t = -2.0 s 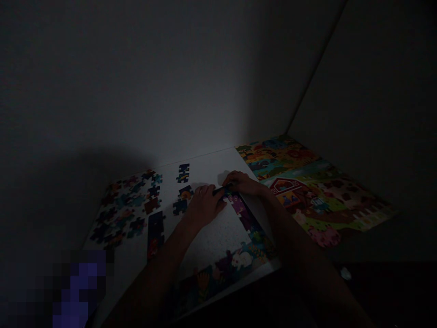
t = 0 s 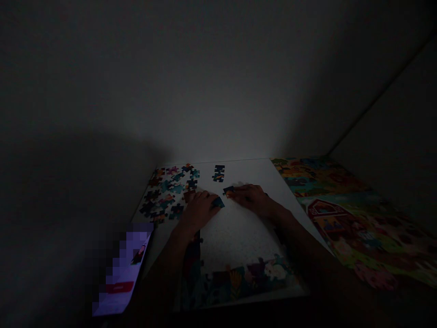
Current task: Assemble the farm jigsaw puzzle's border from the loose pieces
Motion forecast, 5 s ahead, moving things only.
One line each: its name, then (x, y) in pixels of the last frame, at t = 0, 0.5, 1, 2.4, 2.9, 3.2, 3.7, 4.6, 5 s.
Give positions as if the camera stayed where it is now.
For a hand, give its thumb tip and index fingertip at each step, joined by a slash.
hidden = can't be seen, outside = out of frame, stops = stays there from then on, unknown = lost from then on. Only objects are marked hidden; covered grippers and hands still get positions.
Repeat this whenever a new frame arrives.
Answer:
dark blue edge piece with orange figure: (229, 191) (250, 175) stops
dark blue edge piece with yellow streaks: (218, 178) (221, 177) (233, 199) (243, 200) stops
left hand: (217, 207)/(218, 197) (224, 181)/(218, 179) (230, 203)/(233, 198) (242, 205)/(243, 197) (242, 203)/(246, 197) (244, 203)/(245, 198) (210, 202)/(214, 192) (212, 211)/(218, 198) (219, 216)/(220, 203)
right hand: (237, 197)/(230, 193) (250, 183)/(249, 176) (251, 190)/(249, 186) (253, 189)/(249, 185) (248, 197)/(249, 185) stops

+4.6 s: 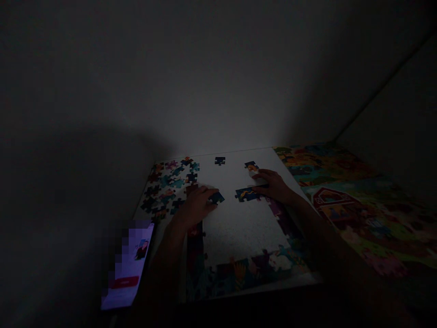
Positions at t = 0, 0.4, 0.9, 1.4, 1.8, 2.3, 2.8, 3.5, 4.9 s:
dark blue edge piece with orange figure: (251, 168) (251, 168) (251, 168) (251, 168) (251, 168) (251, 168) (251, 166) (250, 168) (223, 198)
blue and teal edge piece: (216, 198) (220, 201) (229, 197) (228, 195) (232, 195) (233, 196) (237, 194) (231, 196) (231, 196)
left hand: (214, 205)/(219, 191) (221, 209)/(221, 196) (234, 202)/(230, 194) (232, 200)/(231, 191) (235, 200)/(235, 191) (235, 202)/(236, 190) (233, 199)/(236, 188) (194, 220)/(199, 208) (218, 206)/(222, 194)
right hand: (252, 188)/(252, 178) (252, 188)/(252, 178) (251, 188)/(252, 178) (251, 188)/(252, 177) (251, 188)/(252, 176) (251, 188)/(252, 177) (253, 179)/(254, 172) (247, 170)/(255, 169) (233, 198)/(229, 192)

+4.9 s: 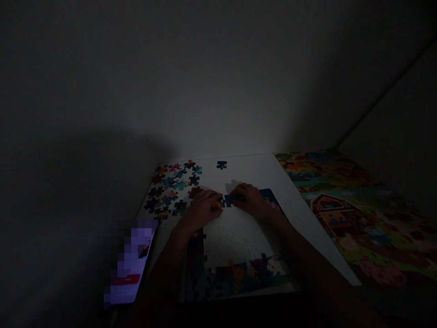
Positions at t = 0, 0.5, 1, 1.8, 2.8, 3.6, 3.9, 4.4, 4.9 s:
dark navy edge piece: (222, 165) (222, 165) (222, 165) (204, 204) (204, 205) (208, 201) (210, 201) stops
left hand: (219, 209)/(223, 197) (223, 208)/(226, 198) (210, 201)/(213, 196) (196, 220)/(200, 211) (200, 222)/(205, 211) (197, 218)/(203, 208) (205, 214)/(211, 203) (207, 212)/(212, 206) (209, 208)/(212, 203)
right hand: (233, 201)/(230, 196) (233, 201)/(230, 196) (226, 176)/(226, 170) (207, 206)/(207, 204) (210, 202)/(207, 202) (215, 198)/(209, 196) (216, 204)/(210, 199) stops

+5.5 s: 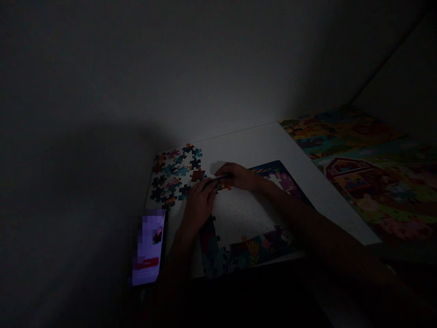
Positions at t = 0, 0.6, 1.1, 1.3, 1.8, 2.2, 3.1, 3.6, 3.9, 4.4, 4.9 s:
dark blue edge piece with orange figure: (226, 184) (226, 184) (226, 184) (226, 184) (226, 184) (236, 169) stops
dark blue edge piece with yellow streaks: (258, 171) (258, 171) (258, 171) (258, 171) (258, 171) (258, 159) stops
blue and teal edge piece: hidden hidden hidden hidden (249, 179) (247, 164) stops
dark navy edge piece: (216, 182) (212, 186) (211, 186) (214, 183) (224, 184) (225, 167) (222, 169) stops
teal inner puzzle piece: (184, 192) (184, 192) (184, 192) (184, 192) (184, 192) (184, 192) (184, 192) (184, 192) (187, 193) (204, 176) (241, 181)
assembled jigsaw border: (248, 211) (248, 211) (248, 211) (248, 211) (248, 211) (252, 191) stops
left hand: (211, 189)/(216, 181) (204, 195)/(205, 184) (204, 196)/(208, 184) (207, 194)/(208, 184) (224, 193)/(217, 180) (224, 176)/(218, 165) (227, 188)/(220, 173) (228, 189)/(223, 175) (228, 192)/(224, 177) (222, 188)/(225, 178) (214, 188)/(221, 180)
right hand: (219, 183)/(214, 177) (215, 192)/(211, 181) (215, 191)/(209, 182) (215, 190)/(210, 179) (289, 200)/(286, 177) (283, 183)/(282, 163) (273, 169)/(278, 153) (221, 178)/(217, 170) (188, 196)/(185, 186) (208, 182)/(203, 171) (245, 182)/(246, 174)

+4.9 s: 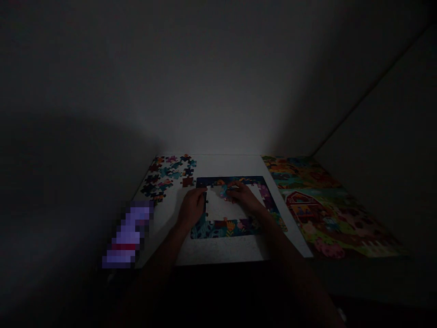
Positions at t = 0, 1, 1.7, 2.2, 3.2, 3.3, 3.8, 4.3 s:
teal inner puzzle piece: (223, 191) (219, 192) (248, 182) (259, 187) (262, 184) stops
left hand: (200, 194)/(207, 189) (201, 220)/(206, 212) stops
right hand: (226, 193)/(228, 188) (224, 196)/(224, 188) (251, 178)/(255, 179) (260, 185)/(261, 181) (260, 181)/(266, 181) (261, 179)/(267, 179) (263, 179)/(264, 174) (260, 185)/(261, 178)

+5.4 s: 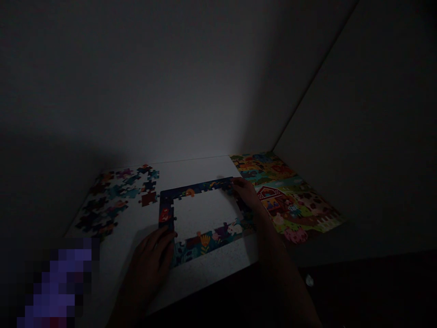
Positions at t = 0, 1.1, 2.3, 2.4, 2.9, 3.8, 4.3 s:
teal inner puzzle piece: (230, 186) (229, 201) (224, 204) (224, 203) (216, 205) (236, 211) (235, 209)
left hand: (170, 246)/(175, 235) (175, 242)/(180, 231) (221, 208)/(223, 196) (221, 208)/(222, 196) (215, 210)/(212, 201) (227, 214)/(242, 203) (233, 215)/(241, 203)
right hand: (232, 185)/(231, 183) (251, 203)/(246, 196) (246, 211)/(241, 209) (246, 211)/(241, 209) (246, 211)/(241, 209) (253, 209)/(248, 205) (253, 210)/(247, 205)

